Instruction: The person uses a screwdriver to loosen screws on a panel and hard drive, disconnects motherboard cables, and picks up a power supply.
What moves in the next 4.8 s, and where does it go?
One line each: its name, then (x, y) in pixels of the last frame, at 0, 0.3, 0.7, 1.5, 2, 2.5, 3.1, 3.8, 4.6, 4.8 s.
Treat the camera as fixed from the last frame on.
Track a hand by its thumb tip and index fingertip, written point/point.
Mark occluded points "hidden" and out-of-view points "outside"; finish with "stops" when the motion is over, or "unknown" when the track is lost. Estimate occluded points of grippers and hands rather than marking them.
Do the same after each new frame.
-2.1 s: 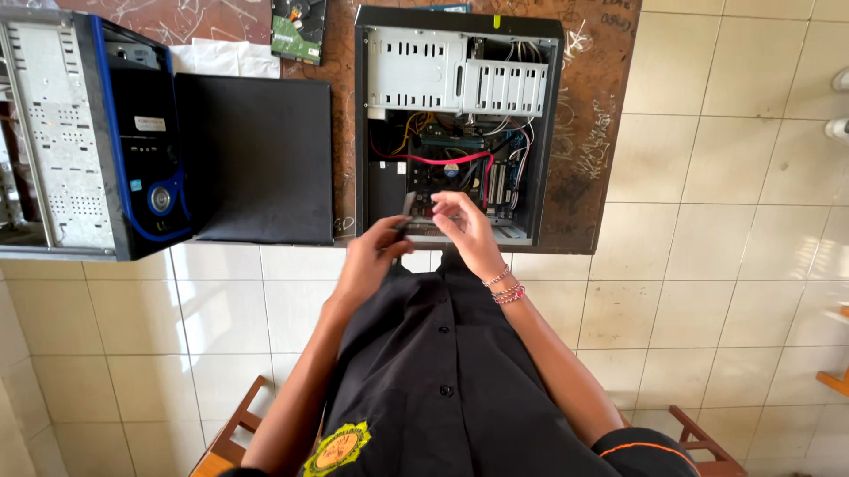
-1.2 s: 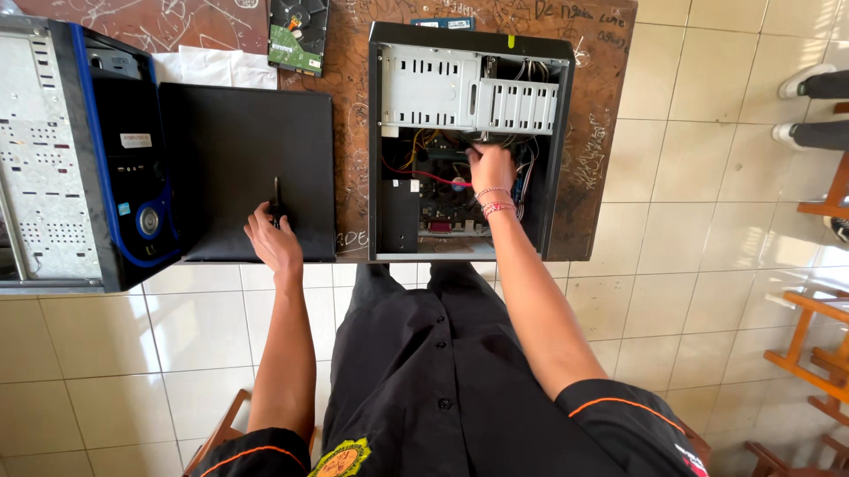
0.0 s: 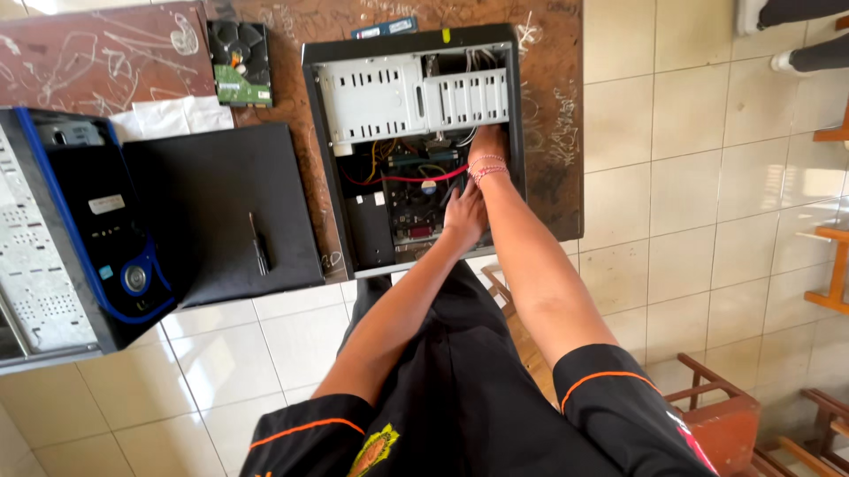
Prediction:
red SATA cable: (435, 178) (433, 177) (433, 176) (435, 188) (451, 222) (461, 216) (447, 199) (413, 186) (435, 183) (450, 190)
black SATA cable: hidden hidden hidden hidden hidden hidden (427, 226) (396, 236) (453, 249) (479, 259)
left hand: (484, 214)/(490, 192) (485, 208)/(487, 189) (480, 205)/(483, 181) (480, 211)/(484, 178) (448, 240)/(448, 240) (436, 227)/(453, 217) (438, 217)/(445, 217) (389, 202)/(391, 197) (450, 214)/(439, 209) (463, 220)/(458, 207)
right hand: (486, 132)/(481, 140) (483, 136)/(476, 144) (484, 133)/(477, 144) (476, 140)/(475, 151) (478, 204)/(479, 213) (467, 236)/(470, 236) (455, 235)/(464, 194) (461, 227)/(453, 228) (454, 231)/(445, 186) (459, 224)/(451, 180)

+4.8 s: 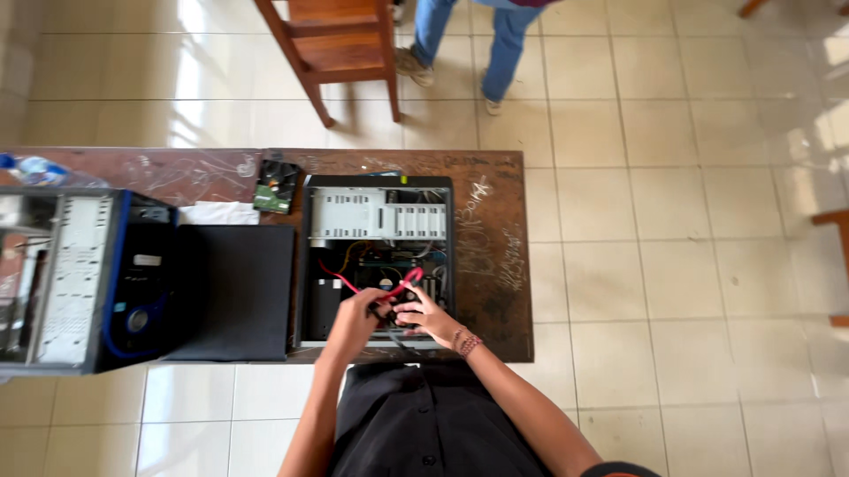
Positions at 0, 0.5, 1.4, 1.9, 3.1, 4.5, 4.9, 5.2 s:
red SATA cable: (395, 289) (397, 293) (371, 327) (365, 313) (410, 307) (402, 290) (373, 349) (409, 371)
black SATA cable: (395, 341) (398, 334) hidden hidden (451, 302) stops
left hand: (392, 308)/(391, 298) (377, 314)/(389, 299) (434, 334)/(436, 328) (425, 232)/(431, 214) (315, 286)/(320, 290) (309, 254)/(309, 233) (412, 376)/(408, 385) (386, 388)/(403, 382)
right hand: (396, 316)/(401, 283) (434, 298)/(428, 283) (374, 281)/(373, 284) (331, 249)/(329, 253) (333, 261)/(330, 261) (364, 286)/(359, 287) (420, 345)/(415, 345) (527, 318)/(526, 309)

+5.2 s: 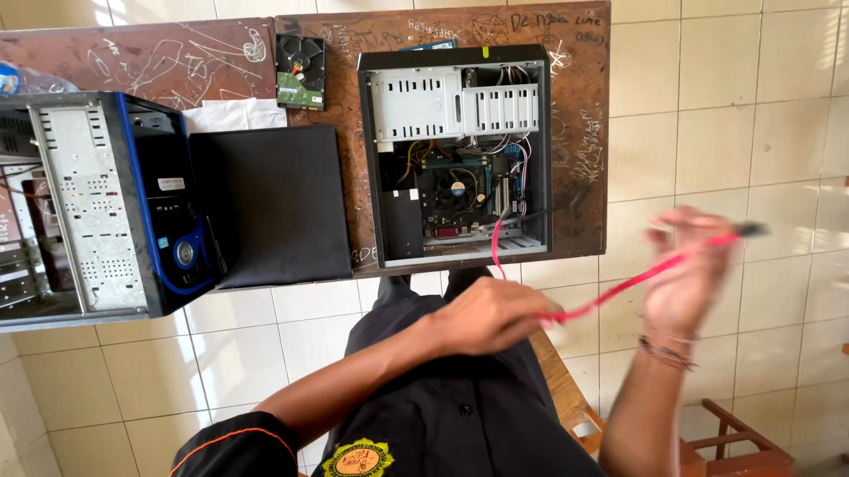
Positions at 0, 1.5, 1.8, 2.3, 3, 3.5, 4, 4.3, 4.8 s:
red SATA cable: (584, 309) (320, 187) (315, 177) (305, 191) stops
black SATA cable: (539, 213) (539, 213) (539, 213) (492, 227) (606, 234) (577, 229) (565, 231) (509, 235) (305, 237)
left hand: (547, 324)/(559, 315) (307, 215)/(294, 205) (302, 212)/(292, 197) (313, 225)/(298, 202) (571, 219)/(549, 234) (589, 227)/(578, 227) (568, 197)/(553, 185) (518, 232)/(533, 236) (308, 255)/(305, 238)
right hand: (706, 234)/(695, 221) (434, 286)/(428, 286) (476, 275)/(466, 276) (493, 225)/(498, 226) (569, 241)/(580, 214) (650, 220)/(647, 207) (561, 240)/(566, 266) (511, 271)/(516, 282) (521, 281)/(504, 282)

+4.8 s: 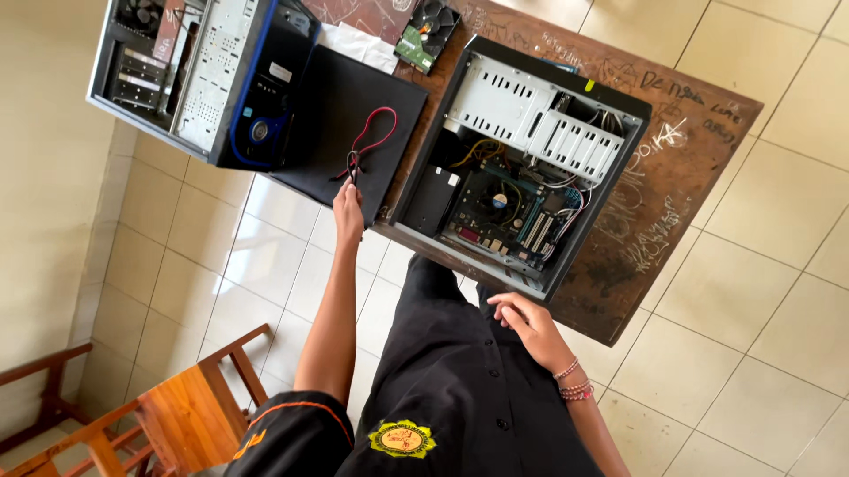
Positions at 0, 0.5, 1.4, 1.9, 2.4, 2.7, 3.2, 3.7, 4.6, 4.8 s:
black-handled screwdriver: hidden hidden hidden hidden (418, 180) (460, 248) (551, 275) (548, 270) (573, 178) (572, 145)
black SATA cable: (353, 167) (387, 143) (390, 157) stops
left hand: (350, 185)/(357, 172) (384, 159)/(379, 156) (293, 143)/(298, 127) unknown
right hand: (506, 309)/(491, 302) (503, 295)/(491, 287) (501, 309)/(489, 301) (497, 309)/(489, 299) (459, 235)/(458, 222) (465, 241)/(474, 226) (538, 268)/(547, 254) (535, 267)/(537, 252) (568, 189)/(566, 161) (575, 154)/(561, 143)

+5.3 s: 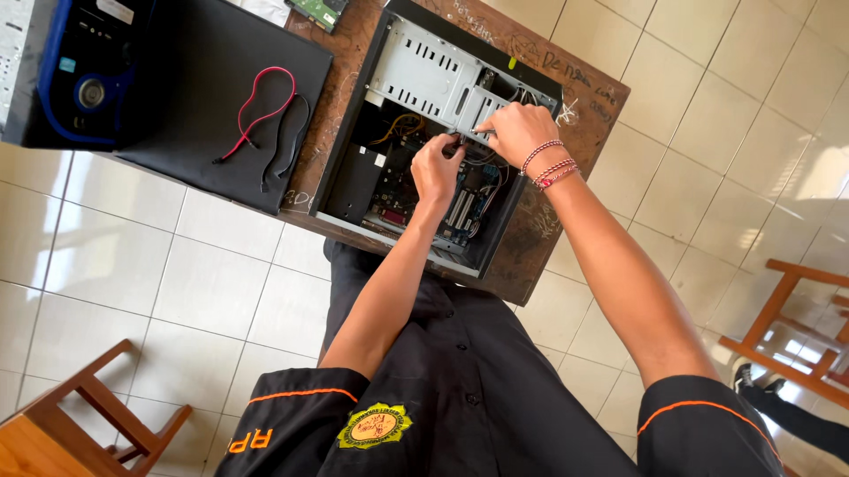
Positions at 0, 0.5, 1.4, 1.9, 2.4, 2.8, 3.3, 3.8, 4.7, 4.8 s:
left hand: (465, 147)/(456, 141) (465, 150)/(458, 143) (481, 126)/(478, 127) (474, 127)/(469, 126) (473, 128)/(470, 124) (473, 131)/(470, 123) (463, 120)/(457, 121) (467, 131)/(470, 129) stops
right hand: (494, 135)/(484, 134) (487, 128)/(478, 131) (493, 127)/(496, 131) (487, 113)/(491, 121) (480, 113)/(484, 111) (485, 113)/(471, 108) (492, 119)/(475, 124) (482, 119)/(479, 109) (478, 130)/(485, 121) (479, 129)/(490, 124)

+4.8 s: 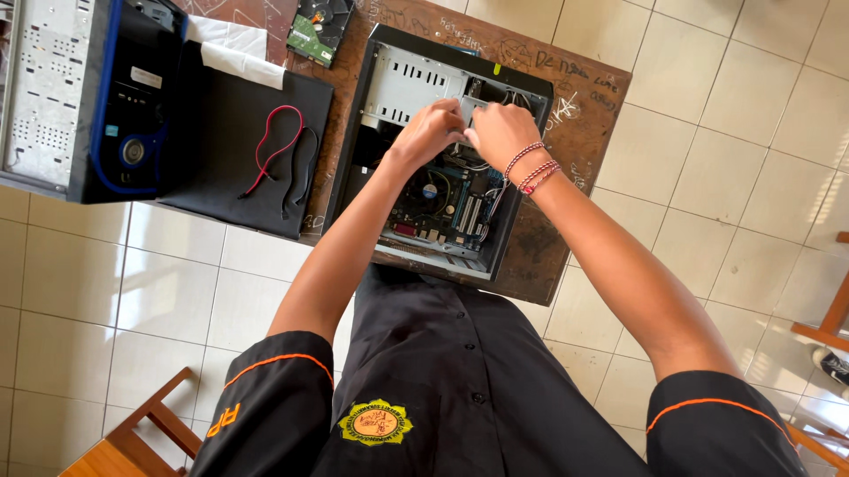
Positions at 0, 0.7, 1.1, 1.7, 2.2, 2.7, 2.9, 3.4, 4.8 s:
black-handled screwdriver: hidden (508, 141) (522, 186) (522, 186) (491, 190) (482, 203) (479, 212) (457, 243) (455, 258)
left hand: (463, 141)/(461, 139) (463, 140)/(460, 136) (461, 137)/(464, 124) (456, 130)/(460, 122) (470, 179)/(470, 181) (472, 197)/(478, 190) (470, 207)/(475, 199) (388, 215)/(388, 208) (238, 172)/(230, 165)
right hand: (472, 136)/(482, 130) (504, 144)/(496, 135) (517, 194)/(510, 175) (516, 192)/(511, 176) (487, 182)/(482, 185) (473, 195)/(467, 201) (470, 200)/(464, 210) (451, 219)/(435, 225) (449, 244)/(440, 242)

